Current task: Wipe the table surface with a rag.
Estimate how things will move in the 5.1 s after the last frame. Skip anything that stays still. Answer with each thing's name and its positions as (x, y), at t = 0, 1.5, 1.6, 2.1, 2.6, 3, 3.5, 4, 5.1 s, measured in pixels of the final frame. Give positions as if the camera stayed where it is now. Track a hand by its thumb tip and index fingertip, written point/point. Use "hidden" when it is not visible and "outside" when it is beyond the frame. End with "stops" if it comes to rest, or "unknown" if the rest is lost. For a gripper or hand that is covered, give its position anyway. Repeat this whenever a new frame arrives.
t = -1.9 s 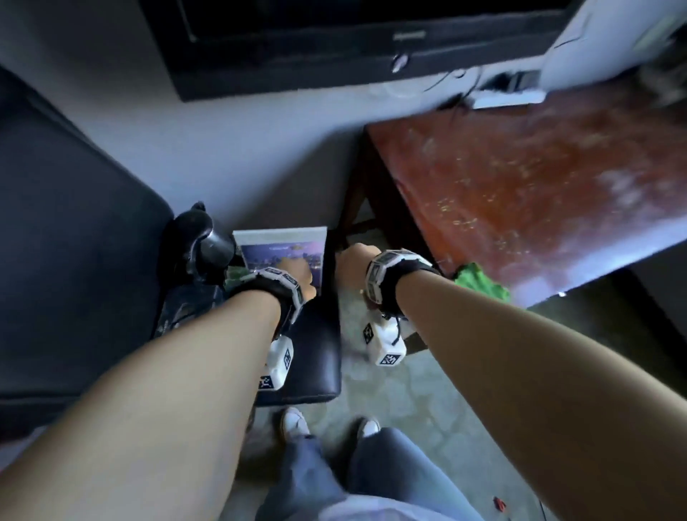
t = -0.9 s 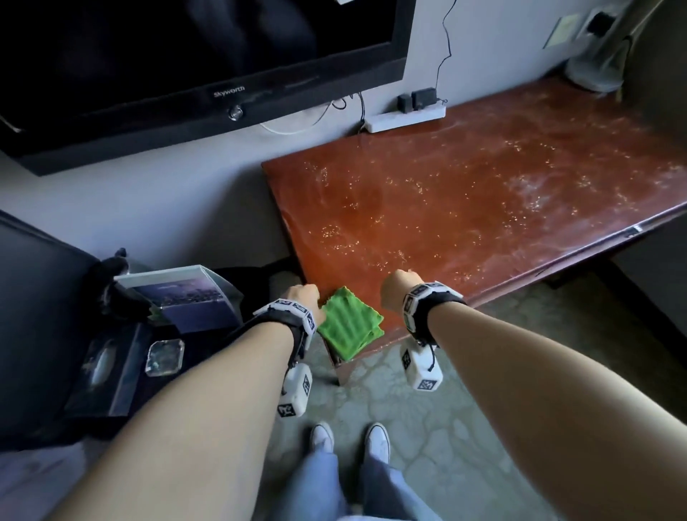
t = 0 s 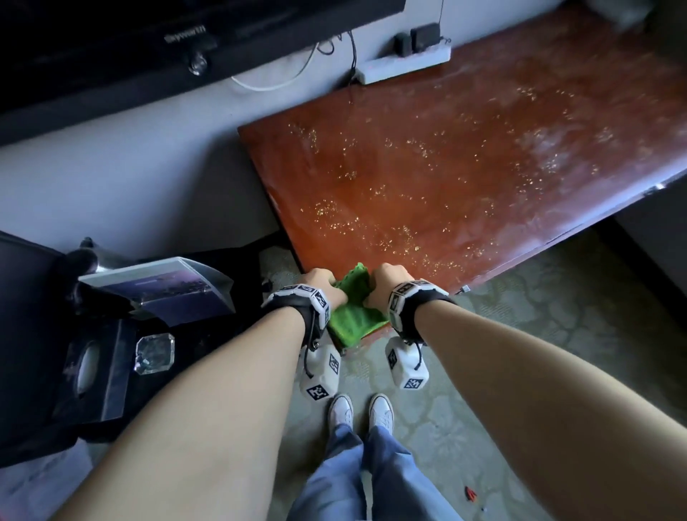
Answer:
green rag: (355, 307) outside outside outside outside (633, 25) (512, 1) (489, 44) (496, 47)
left hand: (338, 299)/(333, 295) outside outside outside outside (634, 26)/(626, 29) (511, 6)/(510, 9) (501, 60)/(492, 56) (513, 51)/(490, 40)
right hand: (367, 297)/(376, 288) outside outside outside outside (648, 10)/(640, 18) outside/(512, 3) (509, 43)/(487, 39) (573, 42)/(559, 28)

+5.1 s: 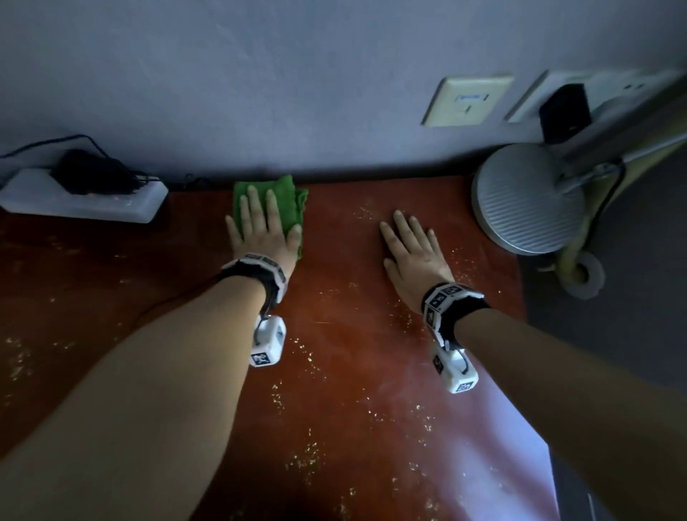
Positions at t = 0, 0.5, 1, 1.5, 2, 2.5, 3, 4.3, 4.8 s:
green rag: (270, 213) (336, 202) (418, 237) (399, 209) (427, 207) (478, 258) (508, 280) (460, 327) (513, 367)
left hand: (295, 229)/(269, 195) (352, 217)/(335, 181) (373, 233)/(357, 192) (346, 236)/(335, 200) (373, 252)/(361, 216) (377, 253)/(362, 215) (378, 273)/(365, 235) (366, 355)/(357, 315) (362, 365)/(356, 320)
right hand: (389, 257)/(386, 220) (430, 277)/(437, 236) (443, 275)/(445, 224) (362, 251)/(370, 208) (395, 241)/(402, 201) (435, 281)/(466, 243) (463, 291)/(498, 262) (411, 352)/(438, 307) (461, 375)/(497, 340)

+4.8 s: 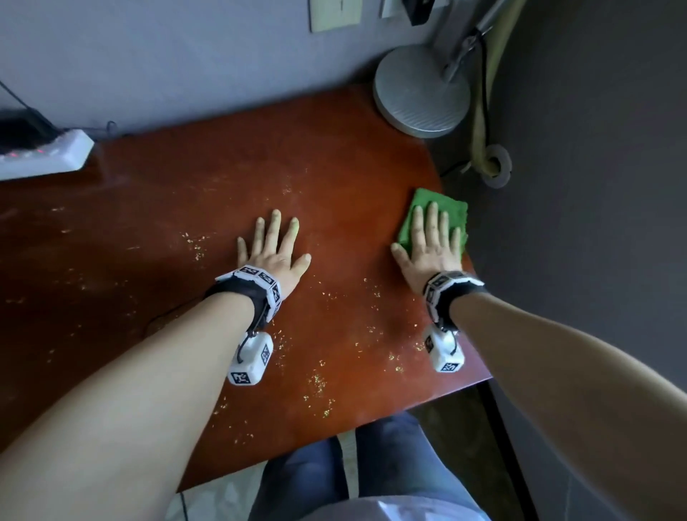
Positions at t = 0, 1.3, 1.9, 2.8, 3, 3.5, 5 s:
green rag: (434, 224) (272, 195) (261, 185) (292, 117) (244, 128) (284, 118) (327, 182)
left hand: (306, 254)/(294, 220) (251, 238)/(239, 207) (224, 216)/(218, 189) (212, 220)/(203, 188) (188, 223)/(179, 186) (168, 220)/(151, 187) (254, 238)/(220, 213)
right hand: (394, 244)/(418, 209) (253, 234)/(246, 198) (254, 224)/(233, 188) (273, 145)/(271, 113) (221, 158)/(219, 124) (263, 146)/(266, 112) (310, 212)/(304, 179)

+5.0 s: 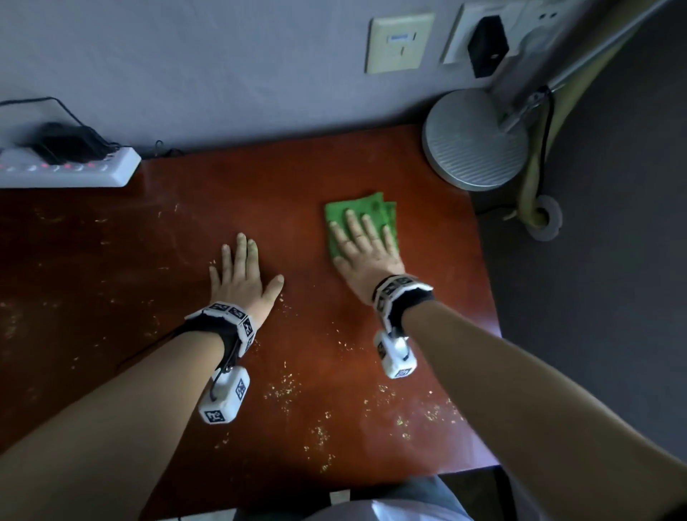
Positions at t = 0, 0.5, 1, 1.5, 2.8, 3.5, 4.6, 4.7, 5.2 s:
green rag: (361, 228) (324, 275) (377, 289) (457, 312) (460, 330) (337, 316) (316, 259) (293, 263) (300, 229)
left hand: (279, 275)/(250, 244) (288, 319)/(270, 280) (284, 331)/(273, 291) (286, 342)/(274, 301) (312, 388)/(297, 345) (194, 358)/(187, 319) (179, 308)/(174, 273) (183, 307)/(176, 272) (175, 289)/(178, 256)
right hand: (339, 256)/(337, 221) (303, 312)/(298, 272) (345, 317)/(351, 274) (416, 327)/(433, 291) (416, 345)/(432, 308) (294, 335)/(313, 296) (281, 279)/(294, 244) (252, 284)/(267, 247) (266, 252)/(275, 216)

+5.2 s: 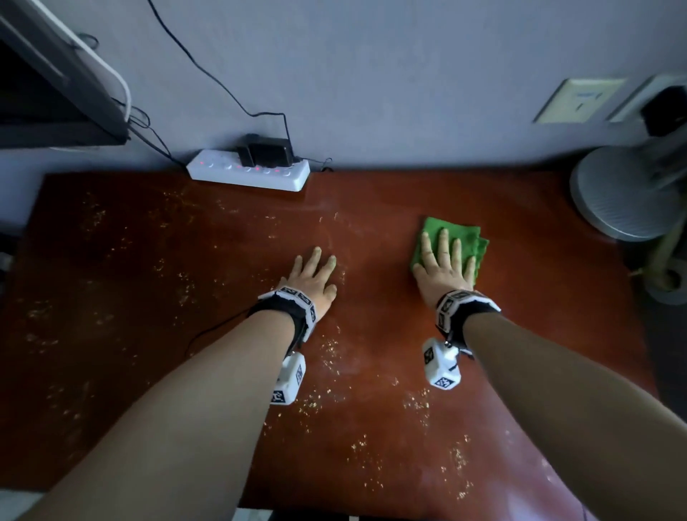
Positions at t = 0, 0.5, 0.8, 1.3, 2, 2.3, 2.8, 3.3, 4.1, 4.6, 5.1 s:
green rag: (451, 249) (398, 240) (370, 233) (391, 206) (330, 214) (333, 185) (330, 184) (307, 215) (272, 208) (273, 209) (270, 214)
left hand: (331, 285)/(333, 257) (309, 274)/(310, 247) (282, 261)/(282, 234) (280, 253)/(280, 224) (279, 249)/(280, 224) (281, 253)/(280, 225) (281, 253)/(280, 225) (268, 253)/(269, 224) (236, 250)/(237, 221) (209, 255)/(209, 224) (192, 264)/(195, 231)
right hand: (414, 266)/(425, 235) (370, 258)/(375, 228) (334, 249)/(349, 219) (364, 222)/(379, 194) (302, 232)/(313, 201) (301, 202)/(317, 177) (299, 206)/(316, 182) (272, 234)/(288, 205) (252, 231)/(272, 200) (250, 231)/(274, 198) (247, 238)/(274, 207)

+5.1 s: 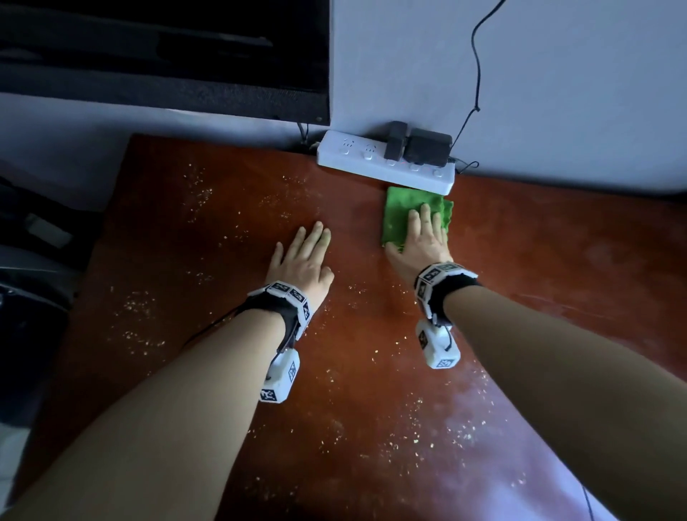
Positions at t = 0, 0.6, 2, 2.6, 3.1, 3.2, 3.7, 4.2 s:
green rag: (416, 218) (401, 212) (256, 193) (207, 169) (144, 167) (173, 154) (128, 167) (151, 167)
left hand: (324, 266)/(327, 228) (310, 271)/(304, 235) (204, 236)/(205, 201) (172, 249)/(170, 210) (157, 262)/(160, 231) (154, 261)/(159, 226) (111, 222)/(126, 203) (170, 181)/(160, 146)
right hand: (389, 242)/(416, 210) (365, 227)/(386, 199) (219, 215)/(239, 180) (193, 193)/(195, 165) (133, 196)/(130, 166) (156, 179)/(158, 149) (149, 166)/(149, 134) (242, 203)/(241, 165)

